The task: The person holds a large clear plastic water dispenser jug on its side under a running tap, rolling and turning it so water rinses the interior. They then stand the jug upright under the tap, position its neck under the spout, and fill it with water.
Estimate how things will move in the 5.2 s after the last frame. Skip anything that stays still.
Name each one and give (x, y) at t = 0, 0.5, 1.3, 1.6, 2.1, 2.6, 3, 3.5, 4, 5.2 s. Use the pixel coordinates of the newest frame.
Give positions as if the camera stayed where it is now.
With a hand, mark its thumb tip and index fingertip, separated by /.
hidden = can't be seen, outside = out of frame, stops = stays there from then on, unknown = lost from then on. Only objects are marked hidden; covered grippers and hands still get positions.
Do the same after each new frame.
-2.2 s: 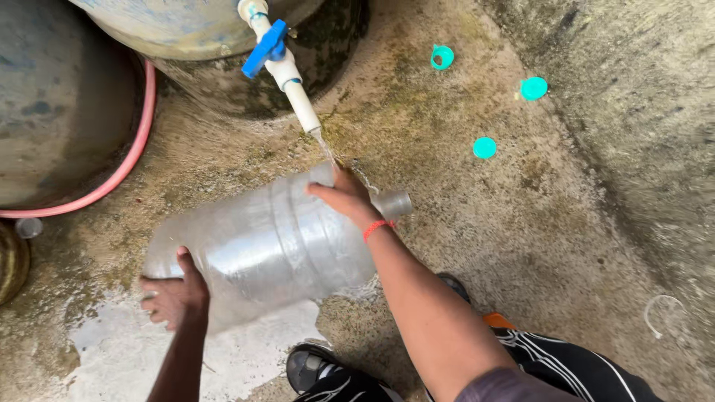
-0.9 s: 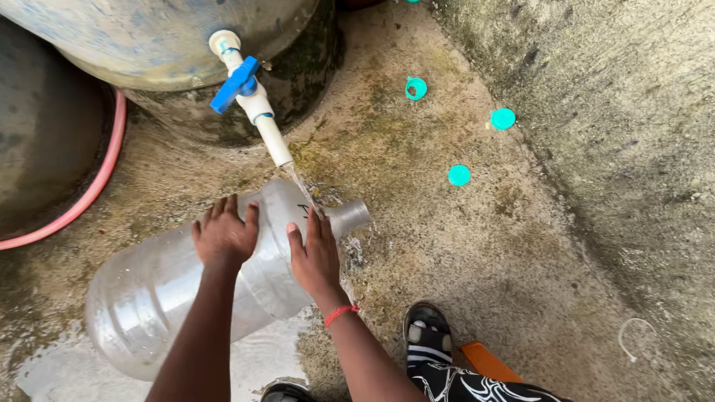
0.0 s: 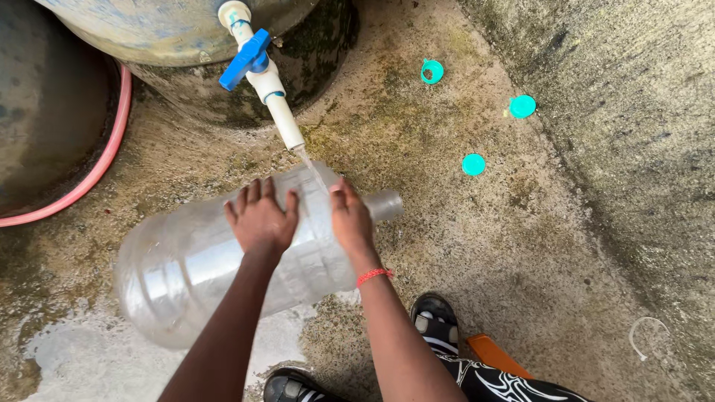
large clear plastic water jug: (240, 255) (241, 295) (217, 250) (228, 272) (239, 258) (219, 241) (231, 276) (217, 241) (227, 281) (263, 249)
left hand: (292, 193)/(266, 176) (311, 275)/(277, 247) (263, 179)/(236, 168) (259, 230)/(230, 217) (155, 260)/(118, 288) (238, 220)/(199, 189) (314, 306)/(263, 278) (281, 210)/(233, 189) (323, 299)/(266, 269) (321, 247)/(300, 217)
right hand: (335, 188)/(341, 178) (303, 209)/(325, 195) (315, 215)/(330, 194) (339, 213)/(349, 216) (316, 188)/(343, 182) (328, 213)/(333, 202) (293, 203)/(323, 189) (298, 201)/(325, 177) (289, 206)/(318, 185) (329, 228)/(350, 175)

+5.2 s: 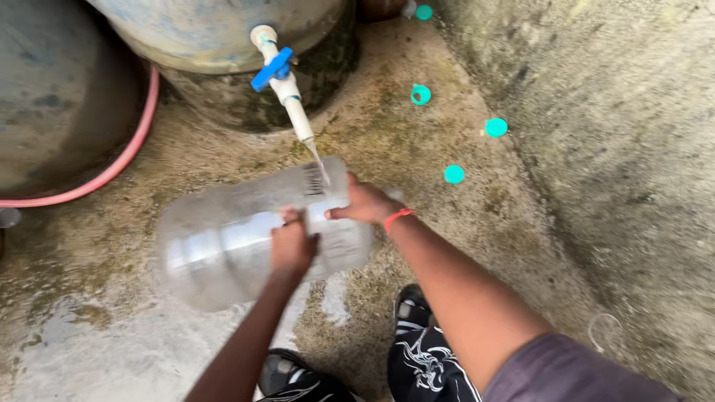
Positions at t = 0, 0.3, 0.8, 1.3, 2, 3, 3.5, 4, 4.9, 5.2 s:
large clear plastic water jug: (268, 234) (296, 216) (296, 217) (296, 212) (294, 210) (302, 256) (300, 281) (300, 281) (313, 240) (310, 242)
left hand: (319, 237)/(302, 211) (334, 209)/(329, 188) (307, 181)/(308, 163) (318, 187)/(302, 171) (327, 315)/(325, 311) (242, 289)/(231, 283) (298, 338)/(288, 323) (315, 317)/(308, 306) (312, 230)/(313, 228) (316, 236)/(316, 239)
right hand: (327, 218)/(347, 177) (352, 196)/(380, 153) (351, 198)/(377, 155) (353, 191)/(384, 157) (349, 181)/(380, 156) (327, 237)/(335, 200) (304, 353)/(301, 321) (360, 256)/(356, 248) (404, 184)/(421, 198) (401, 189)/(383, 213)

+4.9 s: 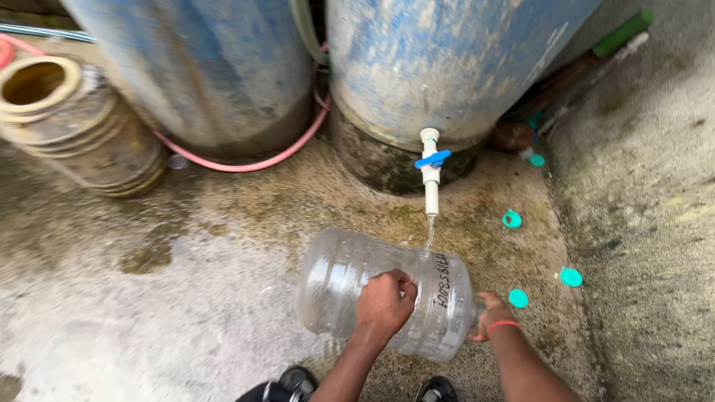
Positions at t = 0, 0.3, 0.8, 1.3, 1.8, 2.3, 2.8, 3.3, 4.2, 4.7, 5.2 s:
large clear plastic water jug: (387, 294) (384, 294) (392, 302) (423, 317) (418, 338) (413, 333) (407, 337) (398, 326) (380, 318) (388, 317) (400, 323)
left hand: (410, 285)/(408, 284) (411, 292)/(406, 294) (379, 253)/(377, 258) (409, 258)/(390, 241) (423, 294)/(399, 262) (418, 234)/(409, 237) (430, 245)/(416, 241) (427, 232)/(416, 234) (408, 231)/(402, 228) (419, 234)/(406, 236) (426, 246)/(410, 233)
right hand: (477, 287)/(485, 308) (473, 290)/(446, 303) (482, 267)/(487, 276) (441, 269)/(468, 277) (432, 260)/(456, 272) (439, 236)/(452, 243) (437, 231)/(459, 246) (436, 234)/(455, 225) (430, 226)/(457, 222) (423, 223)/(455, 216) (434, 221)/(465, 223)

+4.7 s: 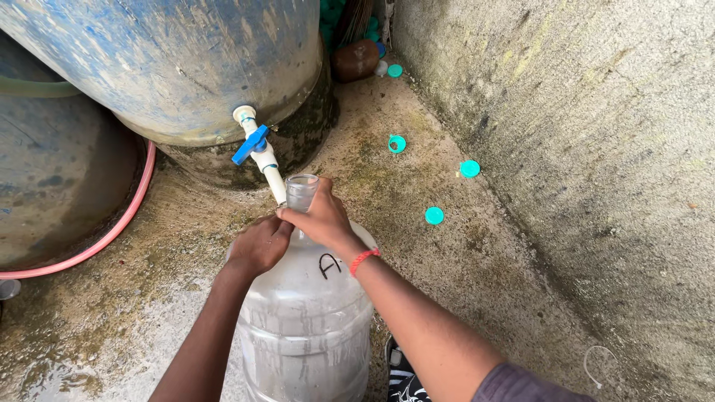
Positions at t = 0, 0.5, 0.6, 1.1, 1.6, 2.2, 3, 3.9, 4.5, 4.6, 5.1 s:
large clear plastic water jug: (306, 318) (321, 315) (323, 315) (322, 313) (317, 314) (338, 324) (332, 330) (337, 330) (322, 337) (321, 343) (303, 329)
left hand: (288, 222)/(284, 227) (304, 229)/(288, 221) (307, 234)/(287, 226) (286, 215)/(278, 218) (297, 221)/(299, 222) (306, 219)/(307, 211) (252, 235)/(281, 231) (303, 237)/(287, 254) (252, 275)/(234, 293) (252, 284)/(232, 305) (236, 277)/(209, 309)
right hand: (281, 211)/(317, 181) (291, 203)/(328, 183) (288, 200)/(329, 180) (299, 229)/(333, 188) (299, 234)/(332, 198) (349, 241)/(359, 238) (347, 241)/(376, 237) (354, 237)/(375, 250) (316, 248)/(342, 228) (312, 251)/(335, 232) (295, 232)/(307, 216)

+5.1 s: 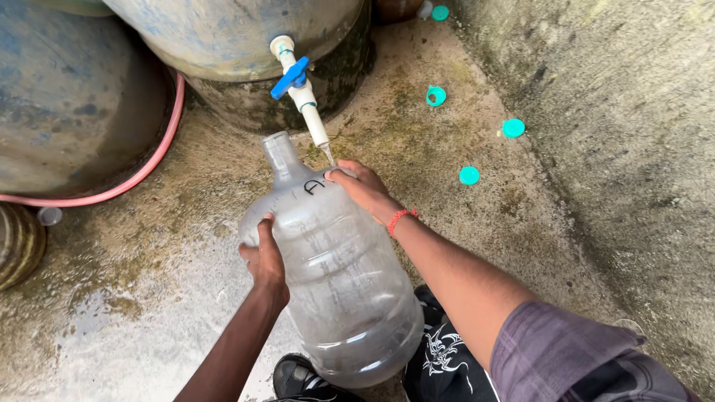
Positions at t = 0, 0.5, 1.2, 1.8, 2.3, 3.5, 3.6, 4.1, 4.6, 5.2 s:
large clear plastic water jug: (333, 274) (319, 268) (341, 296) (330, 288) (327, 300) (347, 268) (349, 267) (360, 280) (354, 265) (351, 272)
left hand: (271, 218)/(241, 247) (238, 245)/(230, 277) (301, 268)/(247, 258) (294, 283)/(259, 257) (300, 260)/(289, 256) (328, 219)/(288, 201) (347, 226)/(298, 199) (346, 231)/(309, 223) (352, 241)/(287, 205) (330, 226)/(293, 200)
right hand: (330, 177)/(341, 164) (315, 205)/(325, 170) (352, 321)/(387, 261) (358, 323)/(370, 261) (341, 342)/(337, 247) (325, 175)/(364, 177) (327, 172)/(356, 180) (332, 190)/(366, 195) (317, 163)/(346, 164) (360, 168)/(359, 159)

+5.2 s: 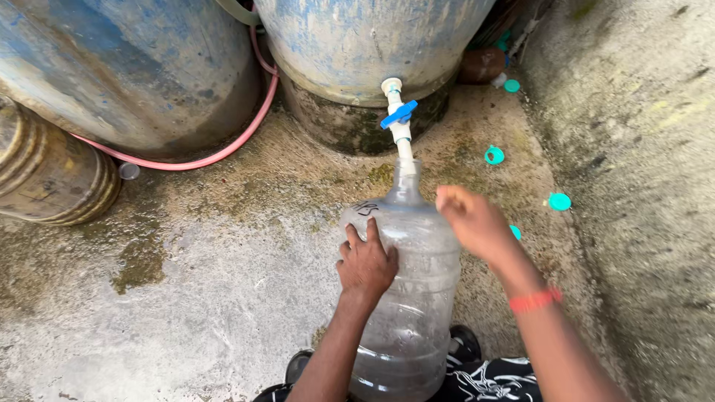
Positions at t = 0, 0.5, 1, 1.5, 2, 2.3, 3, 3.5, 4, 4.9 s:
left hand: (396, 250)/(366, 218) (391, 249)/(362, 219) (403, 257)/(379, 221) (380, 254)/(363, 221) (387, 252)/(345, 226) (384, 248)/(348, 258) (381, 242)/(353, 253) (401, 253)/(360, 260) (404, 255)/(361, 261) (374, 239)/(339, 239)
right hand: (442, 206)/(439, 198) (416, 249)/(414, 208) (422, 252)/(423, 215) (403, 259)/(394, 221) (424, 258)/(418, 218) (432, 257)/(434, 213) (423, 253)/(414, 214) (434, 251)/(422, 216) (432, 253)/(430, 217) (397, 256)/(400, 220)

